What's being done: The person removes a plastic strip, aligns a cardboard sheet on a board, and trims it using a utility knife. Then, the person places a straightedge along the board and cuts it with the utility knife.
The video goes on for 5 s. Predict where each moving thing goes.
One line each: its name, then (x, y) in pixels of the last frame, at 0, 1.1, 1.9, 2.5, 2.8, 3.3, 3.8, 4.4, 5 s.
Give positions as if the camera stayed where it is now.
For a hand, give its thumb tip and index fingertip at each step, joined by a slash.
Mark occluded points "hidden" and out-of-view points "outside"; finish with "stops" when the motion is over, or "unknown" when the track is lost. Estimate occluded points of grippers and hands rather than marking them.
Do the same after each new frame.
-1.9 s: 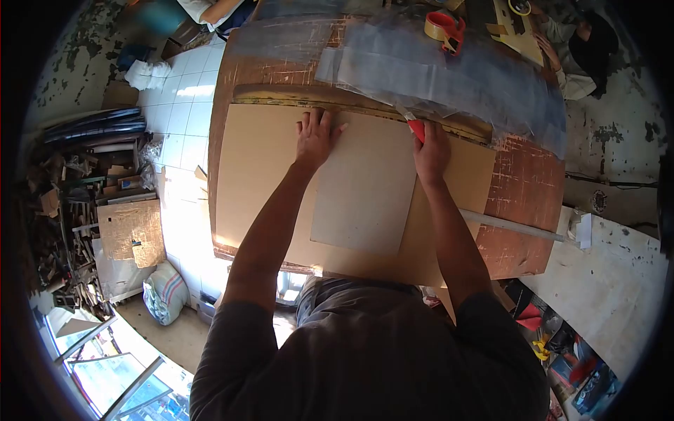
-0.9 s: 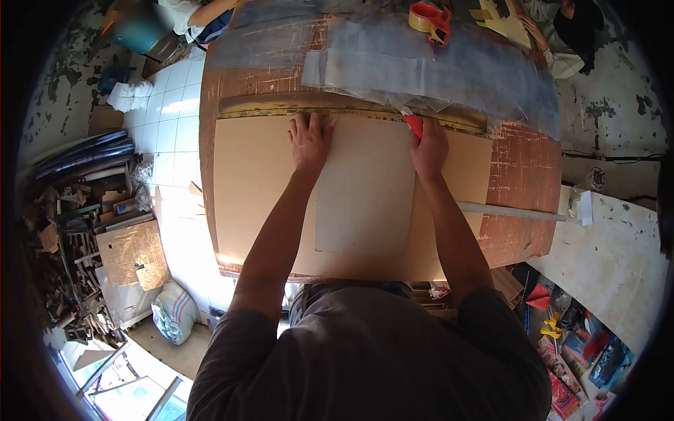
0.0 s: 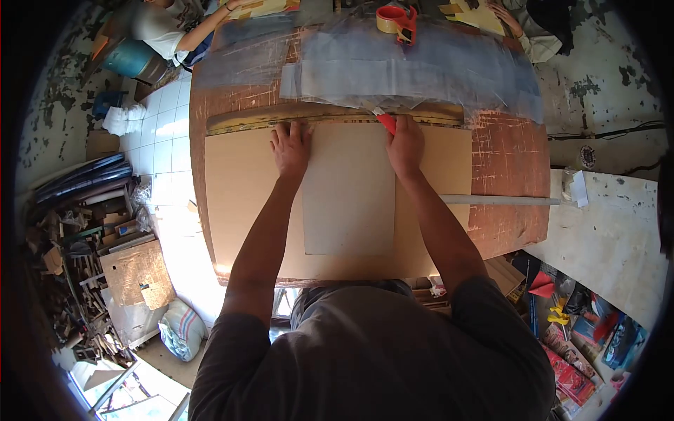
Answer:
red utility knife: (386, 122) (429, 210) (343, 260) (335, 261) (345, 262) (366, 265) (410, 212) (460, 215) (494, 228)
grey cardboard sheet: (350, 188) (350, 192) (353, 183) (353, 181) (355, 180) (350, 185) (351, 195) (321, 225) (399, 207)
thin metal ruler: (502, 200) (502, 200) (502, 200) (502, 200) (502, 200) (502, 200) (502, 200) (501, 203) (519, 211)
left hand: (310, 129)/(303, 121) (336, 234)/(332, 195) (334, 232)/(341, 183) (335, 233)/(341, 185) (336, 231)/(342, 184) (335, 233)/(339, 186) (311, 233)/(300, 229) (290, 269)/(297, 268) (365, 248)/(367, 249)
right hand: (389, 128)/(396, 121) (416, 212)/(418, 207) (362, 262)/(334, 259) (358, 266)/(333, 259) (367, 266)/(345, 259) (384, 272)/(361, 265) (402, 223)/(394, 215) (463, 218)/(465, 201) (494, 235)/(498, 219)

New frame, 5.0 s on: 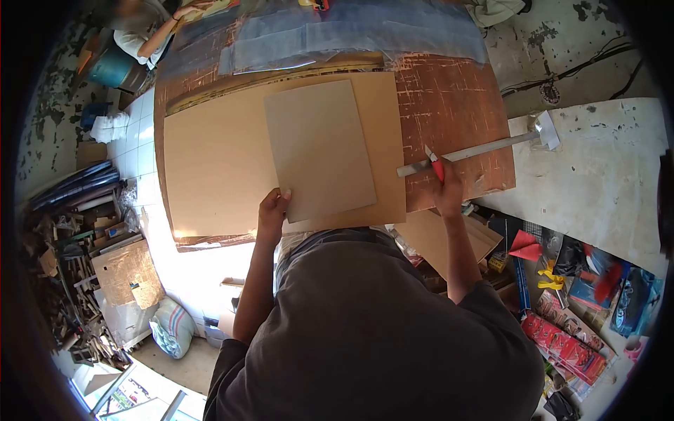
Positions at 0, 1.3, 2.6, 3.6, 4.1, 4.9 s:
red utility knife: (437, 167) (396, 68) (400, 67) (398, 65) (397, 64) (430, 72)
grey cardboard sheet: (320, 151) (357, 132) stops
left hand: (288, 192)/(292, 196) (323, 92)/(309, 75) (327, 87)/(309, 75) (327, 87)/(310, 74) (324, 87)/(307, 74) (390, 173)/(391, 149)
right hand: (440, 176)/(439, 156) (386, 75)/(389, 70) (389, 76)/(394, 71) (388, 75)/(392, 70) (387, 75)/(391, 69) (415, 76)/(412, 74)

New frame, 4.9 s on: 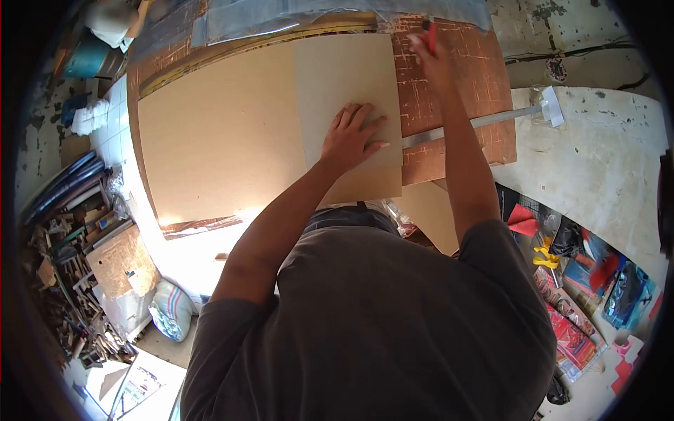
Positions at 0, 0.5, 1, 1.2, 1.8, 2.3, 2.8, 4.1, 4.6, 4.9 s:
red utility knife: (431, 36) (440, 185) (416, 168) (416, 166) (414, 168) (426, 167) (453, 147) (417, 146) (417, 130) (378, 97)
grey cardboard sheet: (347, 99) (349, 98) (349, 98) (349, 98) (349, 99) (347, 98) (348, 97) (329, 102) (321, 101) (287, 115)
thin metal ruler: (475, 122) (475, 122) (475, 122) (475, 122) (475, 122) (475, 122) (475, 122) (475, 126) (469, 128) (440, 121)
left hand: (384, 144)/(386, 118) (383, 147)/(385, 121) (384, 146)/(386, 120) (384, 147)/(386, 120) (384, 145)/(385, 120) (385, 146)/(387, 120) (383, 142)/(386, 120) (290, 167)/(283, 140) (254, 143)/(252, 138) (206, 142)/(210, 142)
right hand: (414, 39)/(410, 36) (444, 189)/(441, 180) (421, 172)/(423, 166) (424, 171)/(423, 163) (420, 172)/(422, 166) (430, 170)/(439, 165) (448, 157)/(453, 162) (428, 150)/(427, 136) (416, 138)/(418, 128) (369, 110)/(378, 102)

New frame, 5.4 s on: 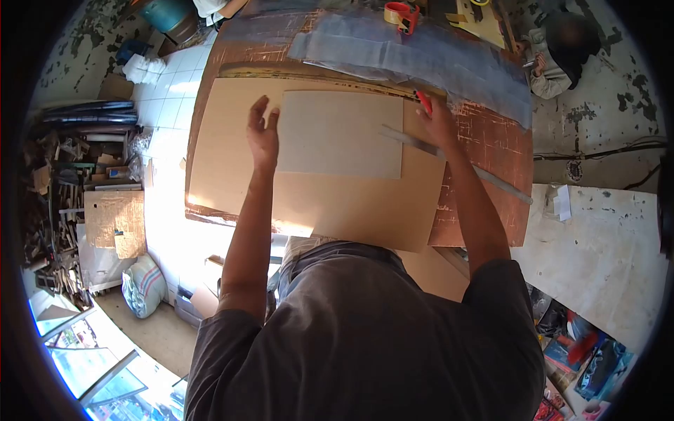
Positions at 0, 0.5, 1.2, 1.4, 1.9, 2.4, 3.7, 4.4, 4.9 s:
red utility knife: (423, 102) (418, 86) (424, 101) (428, 148) (421, 219) (406, 219) (441, 215) stops
long wooden straightedge: (336, 77) (336, 77) (338, 80) (336, 104) (320, 189) (305, 197) (315, 211) stops
left hand: (277, 109)/(267, 99) (336, 209)/(323, 180) (340, 199)/(327, 172) (334, 225)/(324, 199) (315, 242)/(287, 230) (316, 218)/(281, 213) unknown
right hand: (416, 111)/(425, 104) (415, 98)/(423, 83) (409, 113)/(428, 114) (411, 159)/(431, 161) (410, 230)/(425, 227) (399, 233)/(409, 223) (431, 229)/(436, 222) (429, 228)/(432, 214) (430, 229)/(435, 223)

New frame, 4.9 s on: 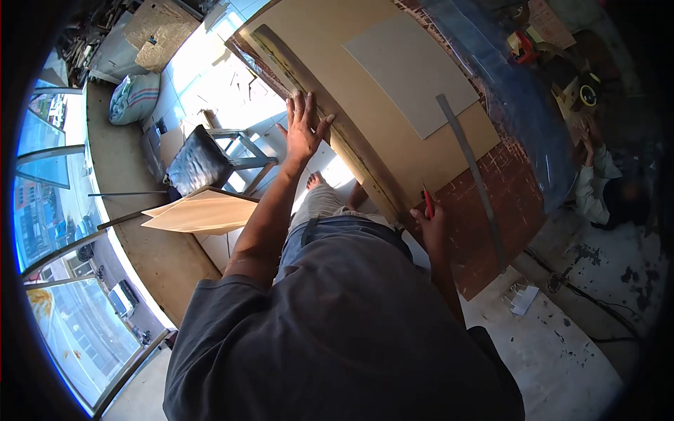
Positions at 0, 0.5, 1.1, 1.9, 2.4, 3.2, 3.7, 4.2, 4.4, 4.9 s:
red utility knife: (428, 203) (428, 203) (428, 204) (428, 204) (427, 204) (427, 204) (427, 204) (430, 207) (443, 198) (388, 119)
long wooden straightedge: (330, 122) (329, 117) (328, 116) (328, 114) (327, 115) (336, 124) (335, 125) (336, 121) (332, 117) (323, 108)
right hand: (413, 209)/(421, 209) (412, 210)/(423, 211) (412, 210)/(424, 212) (412, 210)/(425, 213) (412, 211)/(424, 214) (412, 211)/(422, 203) (412, 211)/(423, 201) (419, 207)/(423, 203) (433, 197)/(431, 191) (384, 123)/(387, 133)

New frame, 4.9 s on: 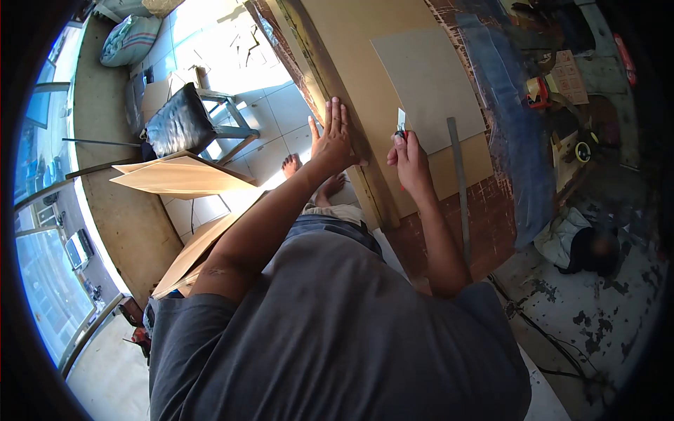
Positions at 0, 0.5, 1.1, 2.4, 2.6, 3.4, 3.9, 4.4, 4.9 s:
red utility knife: (400, 131) (353, 88) (347, 89) hidden hidden (347, 81) (345, 86) (383, 166) (373, 135)
right hand: (397, 135)/(395, 143) (345, 85)/(357, 94) (341, 89)/(354, 98) (397, 233)/(407, 233) (404, 240)/(413, 240) (341, 82)/(353, 91) (339, 89)/(353, 100) (375, 171)/(387, 178) (402, 241)/(411, 242)

